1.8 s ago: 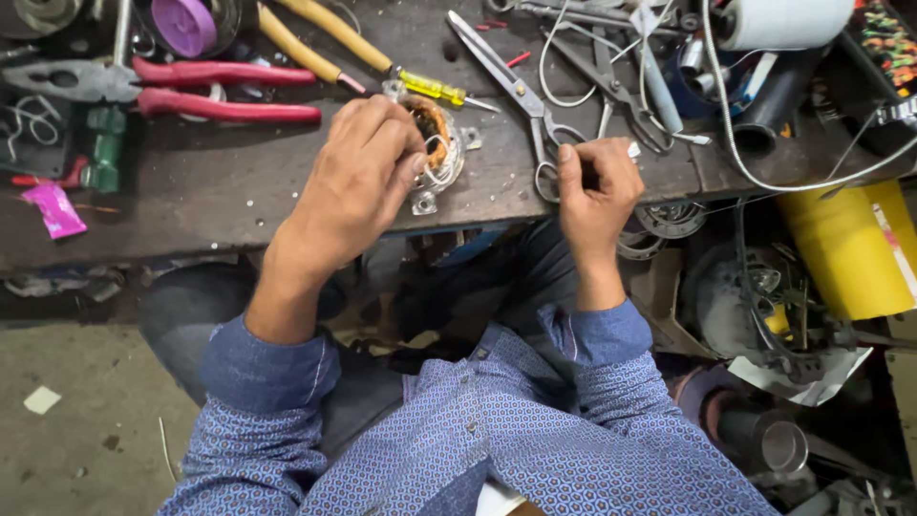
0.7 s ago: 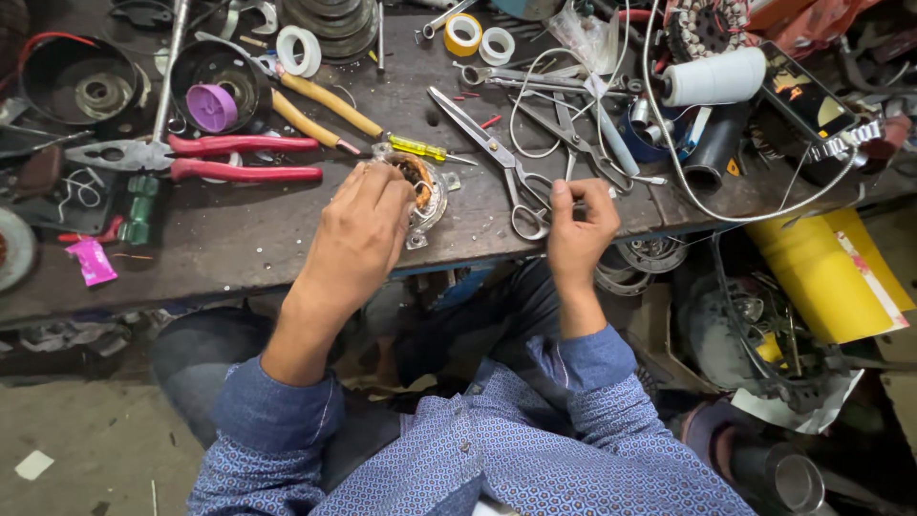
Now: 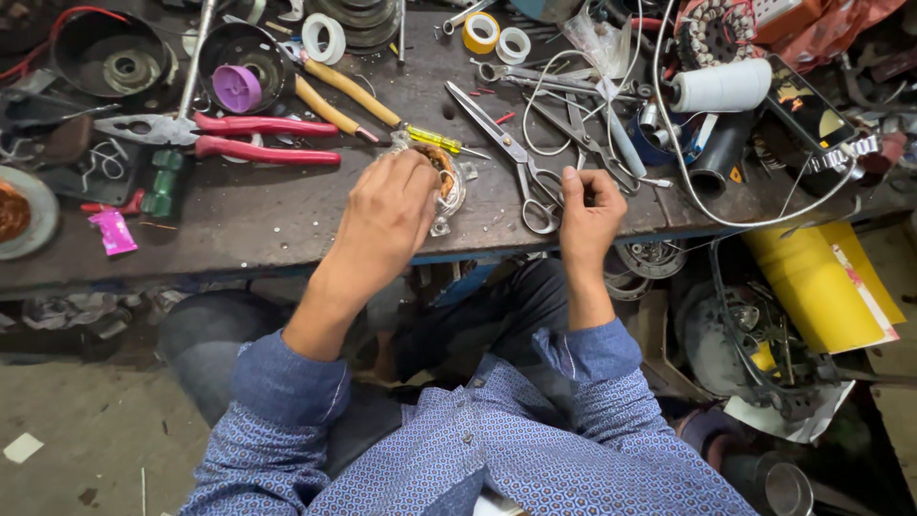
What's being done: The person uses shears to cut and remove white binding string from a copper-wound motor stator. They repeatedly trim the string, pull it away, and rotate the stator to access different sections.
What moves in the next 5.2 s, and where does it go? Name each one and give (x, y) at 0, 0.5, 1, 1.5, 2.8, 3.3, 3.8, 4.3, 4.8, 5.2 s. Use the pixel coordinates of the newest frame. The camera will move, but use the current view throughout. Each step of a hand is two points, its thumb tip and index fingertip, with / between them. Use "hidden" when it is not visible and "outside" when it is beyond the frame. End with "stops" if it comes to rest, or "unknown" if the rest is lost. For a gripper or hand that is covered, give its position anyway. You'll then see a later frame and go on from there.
copper-wound motor stator: (431, 181) (428, 183) (432, 185) (437, 184) (420, 45) outside outside stops
white binding string: (446, 183) (387, 197) (387, 197) (387, 197) (387, 197) (387, 197) (387, 197) (387, 197) (378, 179) (405, 171)
left hand: (433, 199)/(434, 183) (413, 153)/(375, 141) (408, 154)/(378, 149) (399, 148)/(370, 150) (429, 154)/(425, 120) (404, 45)/(411, 26) (486, 2)/outside (397, 156)/(361, 174) (400, 107)/(370, 133) (384, 51)/(343, 73)
right hand: (570, 170)/(568, 187) (547, 181)/(556, 194) (545, 183)/(554, 200) (542, 185)/(550, 198) (535, 222)/(548, 187) (588, 273)/(601, 240) (576, 238)/(589, 218) (586, 198)/(592, 182) (542, 133)/(544, 136) (504, 122)/(511, 122)

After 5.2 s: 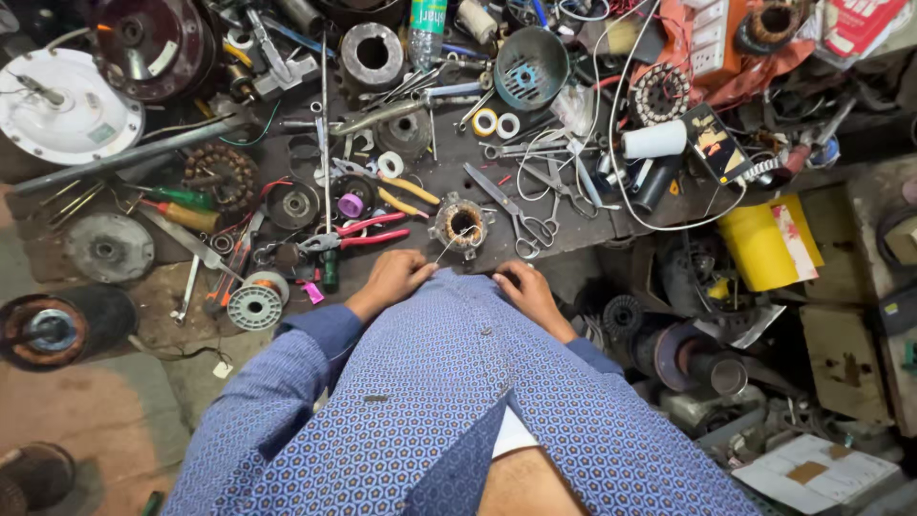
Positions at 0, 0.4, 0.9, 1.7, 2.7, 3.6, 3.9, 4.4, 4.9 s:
copper-wound motor stator: (461, 226) (461, 226) (442, 214) (448, 211) (471, 202) stops
white binding string: (449, 245) (447, 251) (454, 236) (449, 248) (451, 251) hidden hidden hidden (464, 234)
left hand: (435, 268)/(418, 274) (435, 272)/(417, 282) (447, 247)/(445, 241) (444, 236)/(435, 235) (439, 234)/(433, 230) (470, 236)/(472, 227) (466, 238)/(468, 230) (466, 234)/(467, 227) (466, 233)/(475, 212)
right hand: (495, 278)/(500, 272) (477, 266)/(481, 261) (464, 238)/(464, 225) (458, 253)/(464, 246) (479, 238)/(484, 236) (474, 240)/(480, 230) (476, 240)/(477, 229) (471, 239)/(476, 233) (474, 239)/(479, 239)

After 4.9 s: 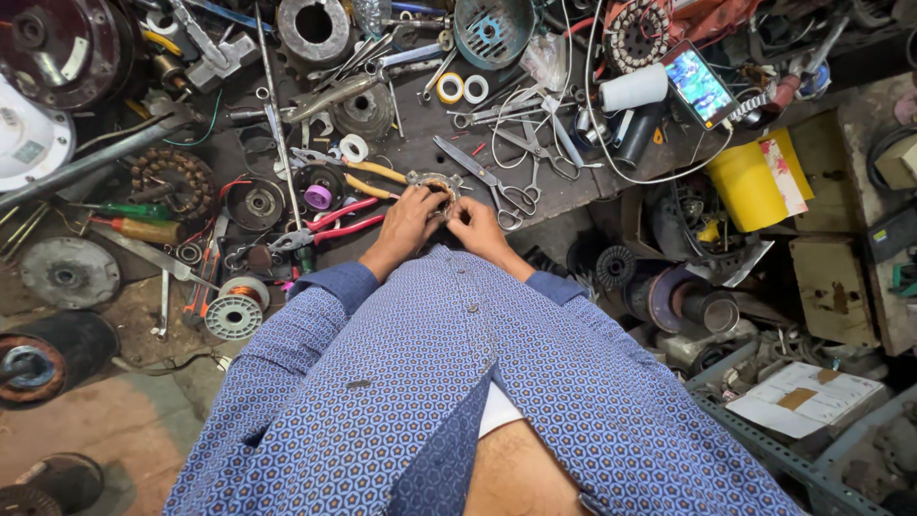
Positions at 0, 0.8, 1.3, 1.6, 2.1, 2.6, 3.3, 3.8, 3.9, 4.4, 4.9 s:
white binding string: (444, 212) (449, 218) (452, 222) (452, 217) (457, 220) (456, 215) (455, 207) (454, 210) (454, 211) (450, 219) (449, 230)
left hand: (440, 218)/(446, 195) (452, 223)/(452, 180) (445, 229)/(445, 188) (445, 229)/(443, 186) (451, 227)/(455, 186) (448, 229)/(452, 187) (432, 222)/(431, 215) (444, 212)/(441, 202) (442, 208)/(437, 201) (443, 207)/(439, 200) (440, 205)/(434, 191)

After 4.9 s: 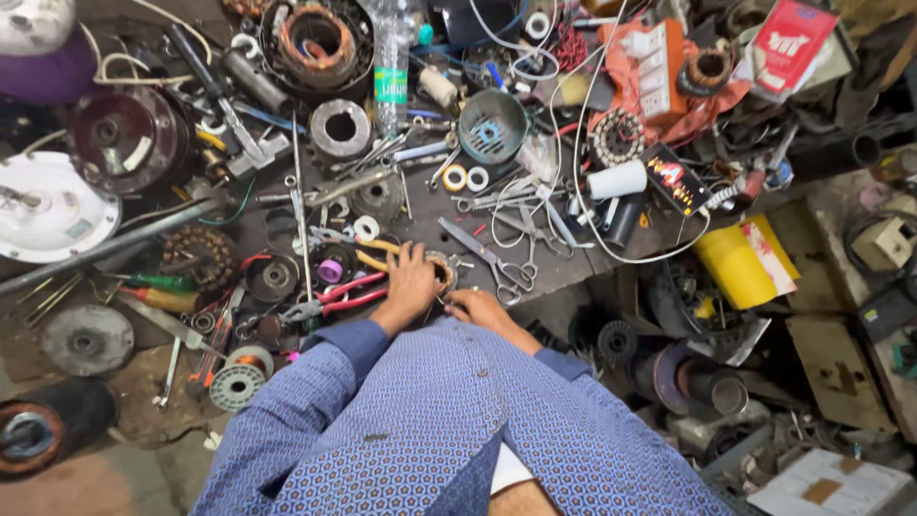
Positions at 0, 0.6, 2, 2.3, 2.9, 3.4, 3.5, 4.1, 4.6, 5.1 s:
white binding string: (443, 301) (446, 297) (397, 264) (351, 261) (308, 310) (308, 310) (308, 310) (373, 298) (507, 287) (588, 293)
left hand: (435, 279)/(429, 265) (439, 277)/(441, 280) (333, 252)/(333, 212) (253, 215)/(253, 209) (204, 282)/(191, 258) outside/(429, 512) (377, 493)/(396, 465) (446, 311)/(442, 304) (439, 293)/(425, 301) (442, 279)/(425, 283)
right hand: (448, 310)/(446, 300) (449, 313)/(448, 298) (453, 307)/(456, 293) (454, 306)/(459, 293) (460, 300)/(467, 291) (463, 296)/(465, 292) (465, 299)/(465, 293) (463, 291)/(461, 293) (577, 287)/(581, 287) (745, 310)/(740, 310)

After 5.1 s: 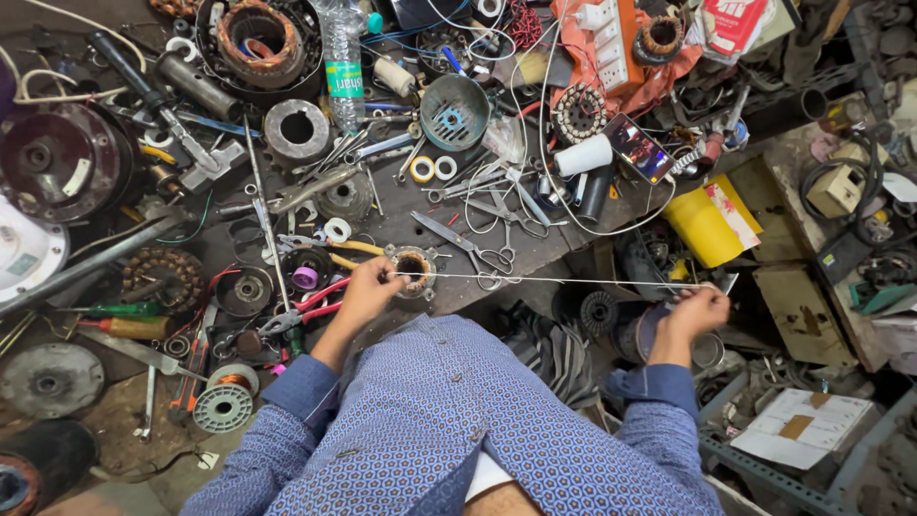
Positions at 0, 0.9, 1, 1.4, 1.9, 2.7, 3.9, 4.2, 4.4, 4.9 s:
copper-wound motor stator: (411, 271) (398, 279) (398, 279) (388, 283) (388, 279) (392, 275) (398, 278) (399, 274) (400, 270) (382, 282)
white binding string: (552, 280) (221, 302) (230, 308) stops
left hand: (406, 279)/(390, 285) (282, 294)/(267, 262) (369, 325)/(376, 302) (418, 306)/(392, 317) (398, 308)/(395, 295) (397, 288)/(392, 288) (381, 291)/(379, 271) (382, 290)/(380, 270) (389, 294)/(385, 277) (395, 302)/(367, 268)
right hand: (706, 279)/(702, 279) (533, 266)/(540, 247) (518, 273)/(525, 252) (498, 294)/(505, 274) (467, 314)/(475, 286) (405, 312)/(402, 294) (414, 291)/(418, 288) (416, 291)/(422, 287) (415, 291)/(421, 287) (402, 304)/(405, 293)

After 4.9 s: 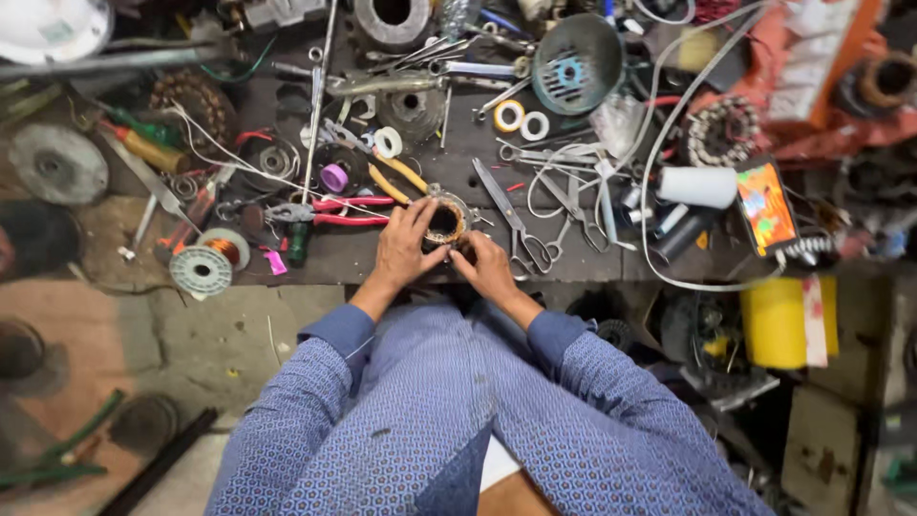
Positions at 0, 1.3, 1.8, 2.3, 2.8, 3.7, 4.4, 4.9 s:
copper-wound motor stator: (443, 221) (442, 215) (456, 250) (458, 262) (455, 278) (461, 280) stops
left hand: (447, 250)/(435, 201) (449, 247)/(435, 221) (458, 277)/(444, 247) (464, 287)/(448, 261) (465, 306)/(451, 287) (456, 305)/(447, 292) (446, 286)/(440, 283) (446, 280)/(438, 278)
right hand: (453, 254)/(461, 243) (457, 223)/(470, 225) (473, 263)/(482, 266) (474, 277)/(483, 281) (475, 289)/(483, 290) (477, 293)/(483, 289) (489, 290)/(492, 284) (480, 297)/(479, 295)

